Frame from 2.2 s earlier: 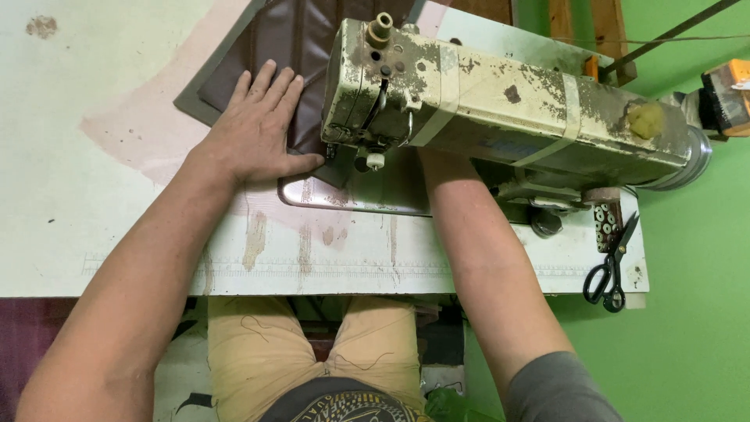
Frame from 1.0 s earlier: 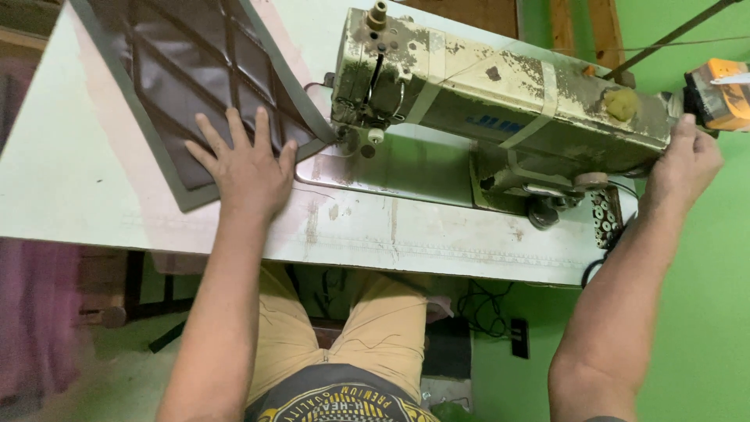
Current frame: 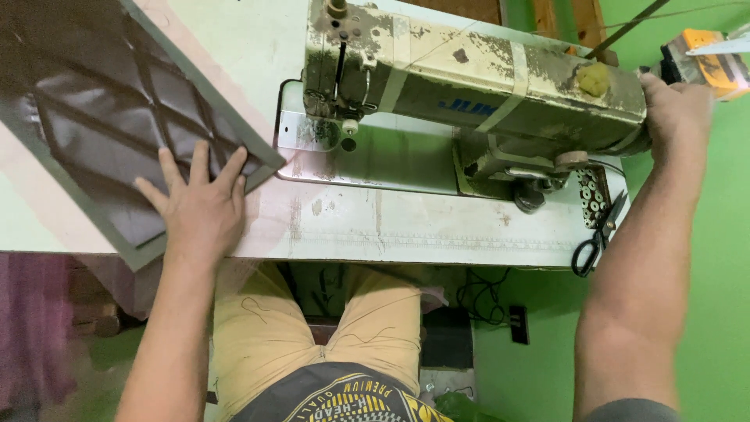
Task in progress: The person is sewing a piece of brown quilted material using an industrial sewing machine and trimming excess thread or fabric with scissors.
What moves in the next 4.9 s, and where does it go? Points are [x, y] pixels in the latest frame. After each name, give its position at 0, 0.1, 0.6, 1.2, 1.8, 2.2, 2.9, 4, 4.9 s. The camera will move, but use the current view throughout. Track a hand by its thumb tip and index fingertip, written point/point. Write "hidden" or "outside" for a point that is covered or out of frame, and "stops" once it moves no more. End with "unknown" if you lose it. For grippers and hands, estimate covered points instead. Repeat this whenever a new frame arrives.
brown quilted panel with grey border: [117, 111] [105, 130] [95, 162] [79, 156] [71, 158] [82, 156] [60, 161] [131, 150] [210, 213]
black scissors: [600, 237] [600, 237] [600, 237] [602, 234] [601, 238] [554, 302] [324, 292] [453, 232] [538, 281]
left hand: [242, 178]/[243, 150] [232, 200]/[234, 168] [211, 242]/[215, 209] [241, 269]/[230, 238] [219, 260]/[216, 245] [214, 259]/[226, 249] [221, 259]/[228, 247] [189, 203]/[179, 182] [205, 167]/[193, 129]
right hand: [643, 78]/[657, 101] [648, 86]/[655, 112] [662, 88]/[662, 115] [584, 248]/[610, 245] [593, 250]/[609, 254] [568, 320]/[561, 308] [338, 323]/[331, 302] [442, 266]/[468, 241] [518, 308]/[541, 290]

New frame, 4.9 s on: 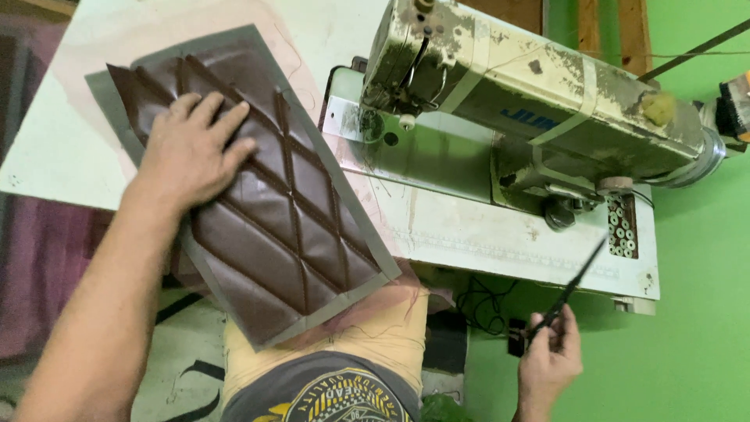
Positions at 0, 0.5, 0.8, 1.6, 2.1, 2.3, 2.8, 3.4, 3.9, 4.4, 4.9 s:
brown quilted panel with grey border: [252, 188] [130, 136] [88, 173] [232, 274] [207, 260] [213, 262] [279, 259] [299, 271] [288, 291] [308, 284] [341, 274]
black scissors: [562, 300] [590, 310] [599, 304] [631, 271] stops
left hand: [256, 141]/[246, 102] [113, 90]/[17, 75] [190, 190]/[200, 155] [323, 243]/[324, 188] [279, 250]/[289, 199] [285, 247]/[287, 197] [341, 183]/[326, 154] [343, 173]/[329, 156] [323, 182]/[321, 167] [299, 148]/[266, 134] [342, 170]/[352, 146]
right hand: [538, 323]/[563, 309] [571, 324]/[589, 318] [586, 311]/[603, 309] [609, 281]/[618, 281] [405, 219]/[402, 203] [344, 186]/[356, 165] [342, 193]/[354, 166] [354, 193]/[355, 161] [334, 217]/[337, 188] [338, 195]/[333, 166] [373, 194]/[361, 167]

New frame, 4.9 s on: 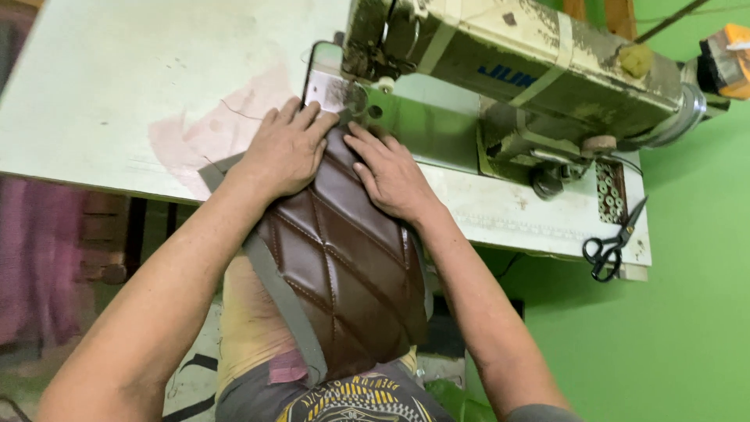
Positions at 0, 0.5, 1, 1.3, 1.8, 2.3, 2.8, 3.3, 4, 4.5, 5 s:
brown quilted panel with grey border: [328, 246] [328, 236] [330, 236] [338, 214] [331, 214] [330, 212] [328, 213] stops
left hand: [324, 142]/[333, 117] [320, 156]/[320, 128] [326, 148]/[329, 103] [342, 118]/[339, 74] [349, 143]/[336, 104] [343, 138]/[336, 95] [341, 139]/[336, 102] [344, 161]/[336, 117] [343, 155]/[336, 108] [345, 144]/[336, 100] [345, 144]/[336, 101]
right hand: [357, 165]/[343, 137] [352, 166]/[337, 134] [354, 163]/[338, 132] [357, 137]/[348, 108] [354, 132]/[349, 104] [350, 123]/[346, 100] [352, 128]/[349, 103] [360, 139]/[353, 114] [367, 97]/[380, 92] [361, 92]/[377, 102] [354, 100]/[382, 92]

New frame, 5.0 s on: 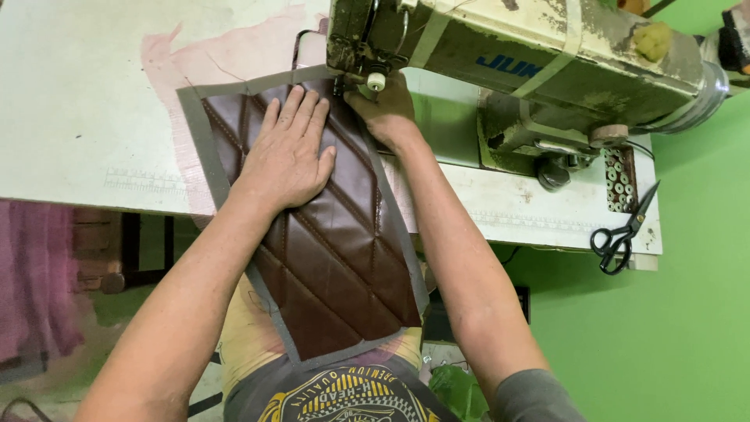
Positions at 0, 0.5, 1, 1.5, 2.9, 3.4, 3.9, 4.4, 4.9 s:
brown quilted panel with grey border: [319, 213] [320, 214] [319, 212] [319, 208] [311, 182] [319, 172] [316, 155] [318, 148] [319, 148]
left hand: [336, 147]/[324, 99] [338, 147]/[326, 99] [337, 147]/[325, 100] [338, 156]/[327, 106] [346, 136]/[321, 81] [350, 120]/[322, 65] [357, 147]/[331, 100] [349, 221]/[331, 169] [300, 290]/[255, 257]
right hand: [345, 95]/[374, 84] [344, 90]/[347, 85] [343, 110]/[341, 87] [345, 139]/[334, 121] [360, 139]/[364, 125] [364, 122]/[364, 92] [370, 111]/[372, 92] [534, 177]/[556, 174] [451, 176]/[448, 152]

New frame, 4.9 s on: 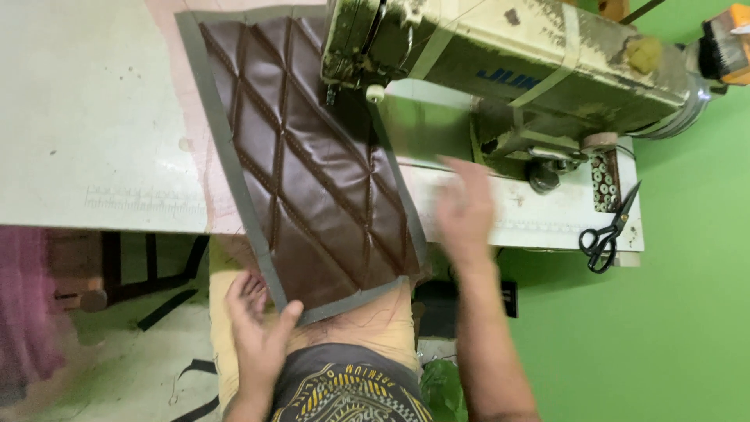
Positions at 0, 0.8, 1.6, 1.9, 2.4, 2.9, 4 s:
brown quilted panel with grey border: [311, 158] [309, 162] [305, 171] [303, 171] [305, 154] [303, 111] [307, 43]
left hand: [296, 305]/[247, 271] [308, 315]/[319, 304] [241, 278]/[195, 252] [309, 239]/[286, 183] [313, 236]/[283, 171] [317, 214]/[284, 139] [316, 152]/[288, 71]
right hand: [446, 185]/[443, 162] [345, 225]/[325, 207] [368, 253]/[367, 227] [362, 229]/[366, 198] [366, 214]/[367, 184] [372, 181]/[374, 151] [379, 112]/[384, 88]

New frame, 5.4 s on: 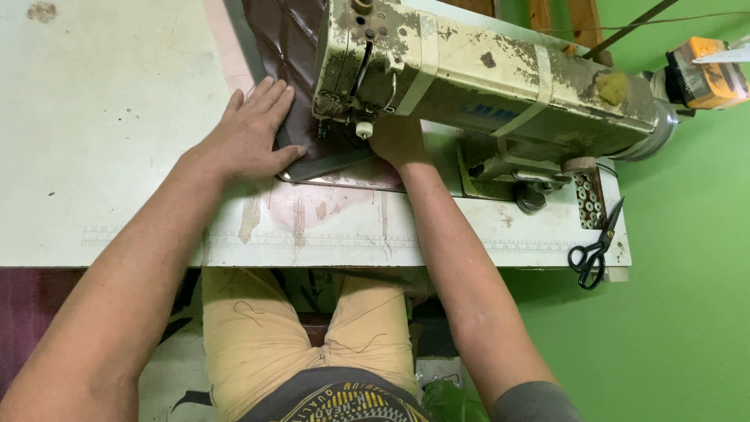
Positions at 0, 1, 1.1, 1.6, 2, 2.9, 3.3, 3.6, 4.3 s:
brown quilted panel with grey border: [299, 47] [284, 34] [275, 33] [180, 230] [221, 259] [188, 247] [184, 242] [182, 236] [187, 203]
left hand: [307, 154]/[291, 93] [302, 117]/[278, 68] [294, 117]/[269, 75] [279, 174]/[279, 147] [299, 192]/[295, 142] [302, 179]/[297, 142] [311, 180]/[298, 139] [312, 170]/[299, 130] [314, 135]/[304, 92]
right hand: [375, 133]/[384, 140] [393, 123]/[390, 142] [390, 123]/[387, 144] [343, 155]/[346, 166] [352, 160]/[340, 137] [341, 161]/[330, 141] [347, 162]/[331, 133] [346, 152]/[331, 126] [351, 119]/[353, 122]

